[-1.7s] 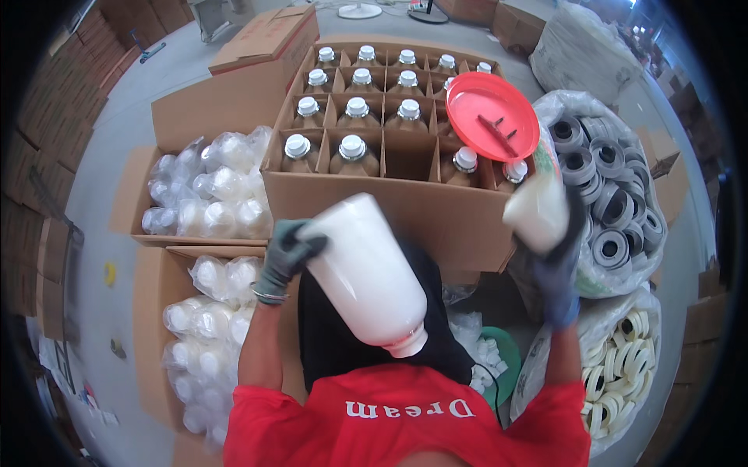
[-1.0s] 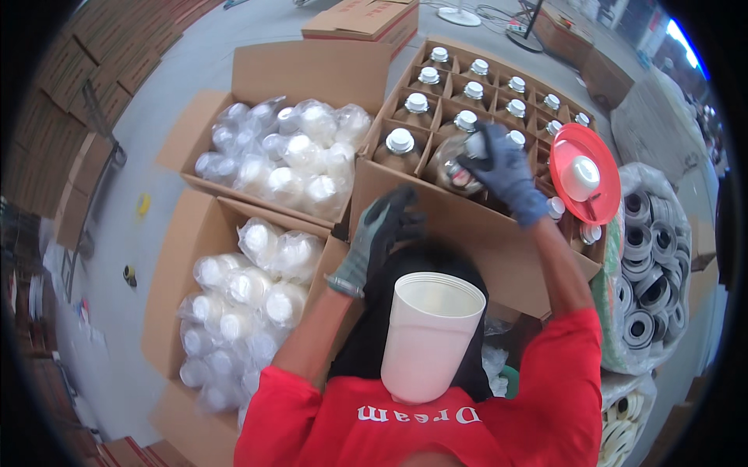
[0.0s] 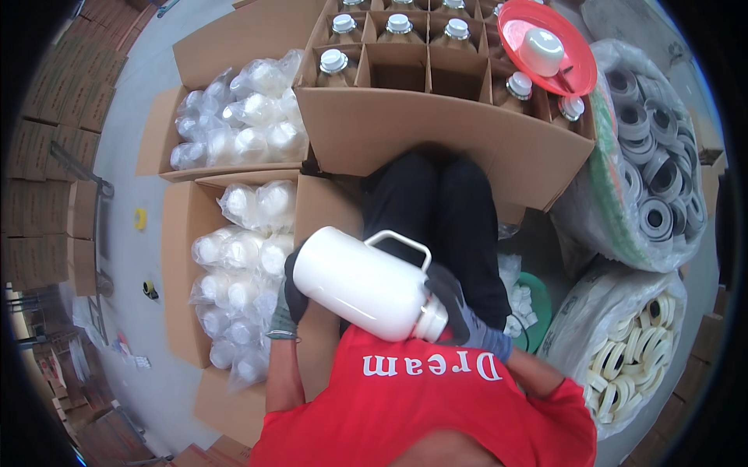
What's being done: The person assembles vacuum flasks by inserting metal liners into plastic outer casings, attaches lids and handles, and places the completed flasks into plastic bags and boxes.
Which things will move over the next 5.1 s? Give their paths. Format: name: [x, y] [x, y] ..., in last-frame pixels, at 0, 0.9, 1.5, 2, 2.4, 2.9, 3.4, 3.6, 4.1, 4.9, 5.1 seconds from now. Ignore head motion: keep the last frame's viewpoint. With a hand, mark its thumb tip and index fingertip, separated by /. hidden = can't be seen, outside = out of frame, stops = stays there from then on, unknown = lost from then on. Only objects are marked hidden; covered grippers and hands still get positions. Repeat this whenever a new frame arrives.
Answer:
white plastic flask casing with handle: [365, 286] [402, 175] [392, 156] [402, 203] [416, 154] [452, 259] [437, 257] [440, 256] [433, 266] [440, 260] [440, 260]
silver flask liner with white stopper: [409, 111] [461, 156] [454, 134] [446, 193] [450, 206] [456, 226] stops
cream round flask base cap: hidden hidden hidden hidden hidden hidden hidden hidden [643, 335] [487, 115] [444, 166]
left hand: [312, 275]/[300, 250] [391, 211]/[384, 180] [396, 205]/[392, 187] [389, 205]/[386, 189] [326, 158]/[330, 136] [429, 235]/[450, 202] [428, 227]/[451, 201] [440, 199]/[448, 181] [452, 233]/[459, 210] [467, 174]/[456, 99] [420, 207]/[432, 145]
right hand: [425, 347]/[428, 283] [441, 218]/[494, 76] [410, 124]/[444, 38] [408, 198]/[390, 83] [496, 226]/[530, 172] [611, 298]/[623, 294] [579, 340]/[576, 337] [586, 355]/[588, 354] [648, 350]/[661, 344] [539, 123]/[489, 148] [515, 161]/[515, 132]

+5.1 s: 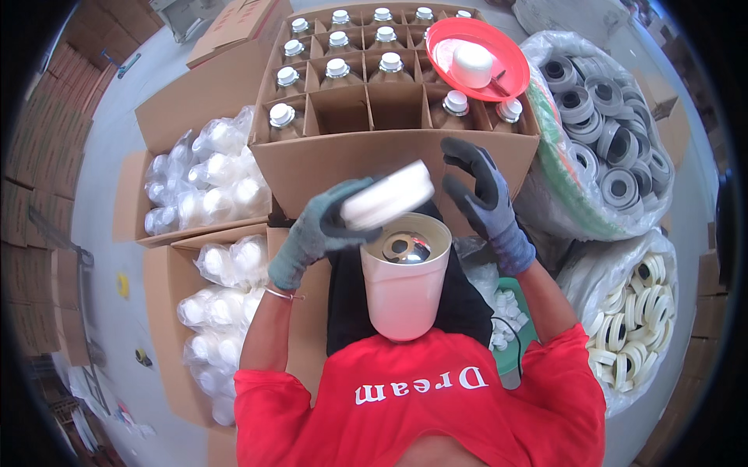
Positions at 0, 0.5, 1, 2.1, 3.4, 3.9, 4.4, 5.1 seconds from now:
white plastic flask casing with handle: [404, 284] [403, 287] [409, 301] [400, 305] [411, 289] [419, 315] [436, 294] [448, 282]
cream round flask base cap: [388, 196] [404, 236] [405, 247] [394, 261] [424, 254] [479, 308] [503, 290] [502, 269]
left hand: [374, 239]/[373, 180] [398, 280]/[408, 235] [428, 291]/[413, 243] [368, 282]/[374, 253] [382, 222]/[381, 208] [384, 296]/[384, 287] [395, 287]/[405, 272] [385, 265]/[391, 242]
right hand: [453, 175]/[449, 147] [433, 221]/[417, 214] [400, 246]/[378, 226] [365, 231]/[361, 224] [407, 225]/[404, 217] [465, 291]/[460, 263] [486, 261]/[473, 256] [504, 254]/[490, 222]

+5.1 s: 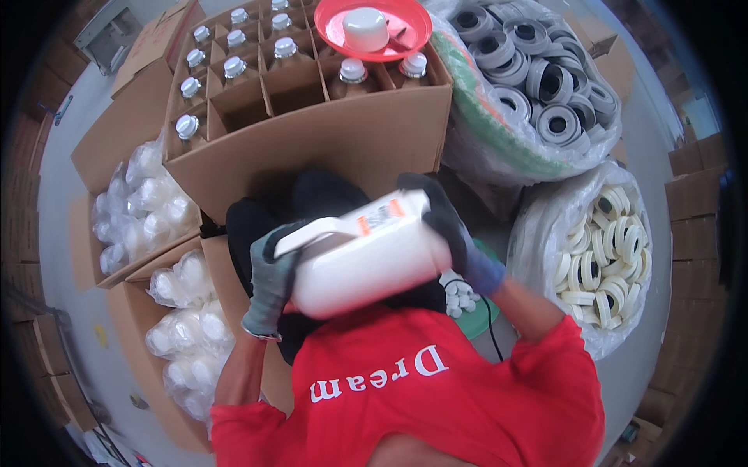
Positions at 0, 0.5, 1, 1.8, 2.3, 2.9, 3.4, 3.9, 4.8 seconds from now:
white plastic flask casing with handle: [368, 257] [337, 278] [363, 268] [300, 321] [361, 236] [368, 236] [356, 251] [286, 240] [317, 265]
white cup-shaped flask lid: [365, 29] [365, 29] [365, 29] [365, 29] [365, 29] [365, 29] [365, 29] [368, 18] [338, 154]
cream round flask base cap: [430, 231] [379, 229] [420, 230] [348, 282] [434, 229] [422, 198] [359, 174] [225, 195] hidden
left hand: [304, 252]/[306, 228] [282, 248]/[291, 236] [300, 243]/[314, 232] [286, 276]/[293, 268] [341, 240]/[358, 223] [314, 243]/[314, 222] [316, 278]/[301, 259] [246, 269]/[241, 251] [265, 231]/[251, 192]
right hand: [425, 215]/[405, 185] [398, 302]/[351, 195] [448, 317]/[410, 191] [433, 358]/[395, 256] [429, 203]/[403, 193] [416, 175]/[393, 162] [370, 211]/[336, 173] [353, 56]/[357, 30] [327, 131]/[322, 147]

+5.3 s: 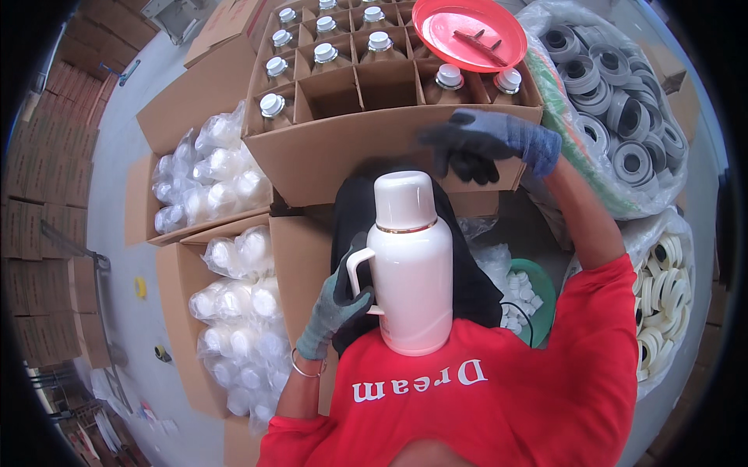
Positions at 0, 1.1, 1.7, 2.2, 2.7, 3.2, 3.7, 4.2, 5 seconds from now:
white plastic flask casing with handle: [411, 284] [404, 285] [396, 284] [381, 297] [381, 297] [381, 297] [363, 308] [171, 300] [200, 268]
white cup-shaped flask lid: [404, 200] [424, 198] [377, 207] [349, 220] [349, 220] [349, 220] [299, 250] [166, 349] [195, 261]
clear plastic bag: [491, 264] [491, 264] [498, 189] [357, 108] [339, 182] [387, 272] [348, 296] [172, 311] [191, 269]
cardboard box of bagged flasks: [234, 321] [234, 321] [234, 321] [234, 321] [234, 321] [234, 321] [234, 321] [234, 321] [249, 343]
left hand: [370, 291]/[360, 248] [374, 274]/[374, 245] [381, 180]/[387, 133] [342, 105]/[342, 81] [295, 220]/[291, 197] [366, 366]/[366, 352] [318, 311]/[316, 299] [203, 320]/[205, 311] [337, 443]/[330, 429]
right hand: [429, 155]/[432, 165] [451, 174]/[442, 178] [535, 147]/[518, 141] [385, 65]/[402, 7] [409, 169]/[409, 163] [469, 343]/[461, 334] [457, 329]/[456, 316] [287, 296]/[266, 290] [291, 255]/[298, 241]

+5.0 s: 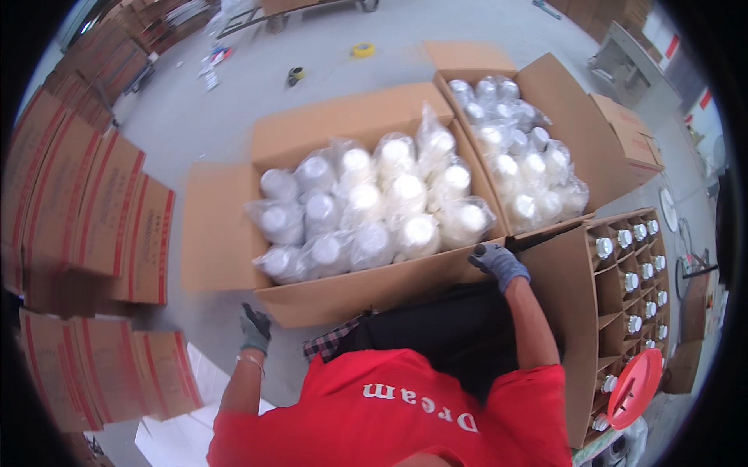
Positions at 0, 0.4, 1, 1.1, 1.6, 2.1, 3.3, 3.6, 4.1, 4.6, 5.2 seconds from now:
white plastic flask casing with handle: [435, 149] [435, 149] [422, 139] [417, 133] [355, 91] [315, 95] [315, 95] [315, 95] [313, 91] hidden hidden
white cup-shaped flask lid: [441, 141] [441, 141] [428, 133] [422, 128] [358, 86] [316, 93] [316, 93] [316, 93] [314, 87] hidden hidden
clear plastic bag: [434, 140] [434, 140] [422, 130] [417, 124] [355, 84] [314, 94] [314, 94] [314, 94] [312, 89] hidden hidden
cardboard box of bagged flasks: [362, 210] [373, 206] [368, 175] [362, 167] [321, 119] [321, 117] [297, 103] [297, 101] [305, 92] [327, 78] [374, 63]
cardboard box of bagged flasks: [517, 152] [517, 152] [517, 152] [517, 152] [517, 152] [517, 152] [517, 152] [517, 152] [517, 152] [517, 152] [499, 157]
left hand: [243, 299]/[257, 290] [304, 282]/[300, 264] [269, 254]/[268, 240] [261, 239]/[260, 225] [219, 186]/[206, 182] [234, 232]/[247, 222] [275, 145]/[255, 136] [274, 148]/[255, 137] [290, 167]/[277, 143] [307, 137]/[297, 107] [434, 84]/[428, 68]
right hand: [467, 258]/[478, 262] [488, 253]/[499, 239] [464, 252]/[466, 228] [449, 244]/[454, 218] [370, 163]/[392, 133] [425, 144]/[419, 156] [370, 55]/[377, 57] [381, 53]/[374, 59] [367, 162]/[371, 128] [376, 107]/[393, 84] [493, 241]/[531, 243]

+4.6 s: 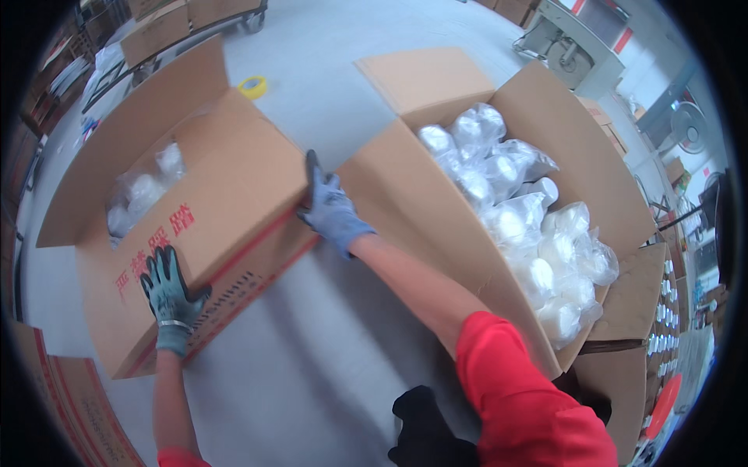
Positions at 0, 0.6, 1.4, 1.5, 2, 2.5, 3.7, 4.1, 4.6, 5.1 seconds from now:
cardboard box of bagged flasks: [187, 216] [298, 167] [298, 167] [298, 167] [298, 167] [298, 167] [298, 167] [298, 167] [298, 167] hidden
cardboard box of bagged flasks: [514, 222] [495, 233] [457, 237] [454, 222] [461, 238] [463, 252] [445, 265] [446, 332] [495, 332] [495, 332]
left hand: [202, 293]/[166, 249] [373, 130]/[359, 105] [216, 218]/[211, 196] [215, 219]/[204, 201] [230, 282]/[208, 263] [430, 376]/[425, 331] [464, 358]/[454, 343] [476, 410]/[466, 400] [489, 372]/[469, 367] [448, 298]/[451, 262]
right hand: [299, 213]/[319, 158] [530, 372]/[564, 345] [532, 353]/[543, 342] [536, 329]/[546, 316] [557, 312]/[549, 306] [587, 254]/[584, 249] outside/[588, 458] outside outside/[580, 465] outside

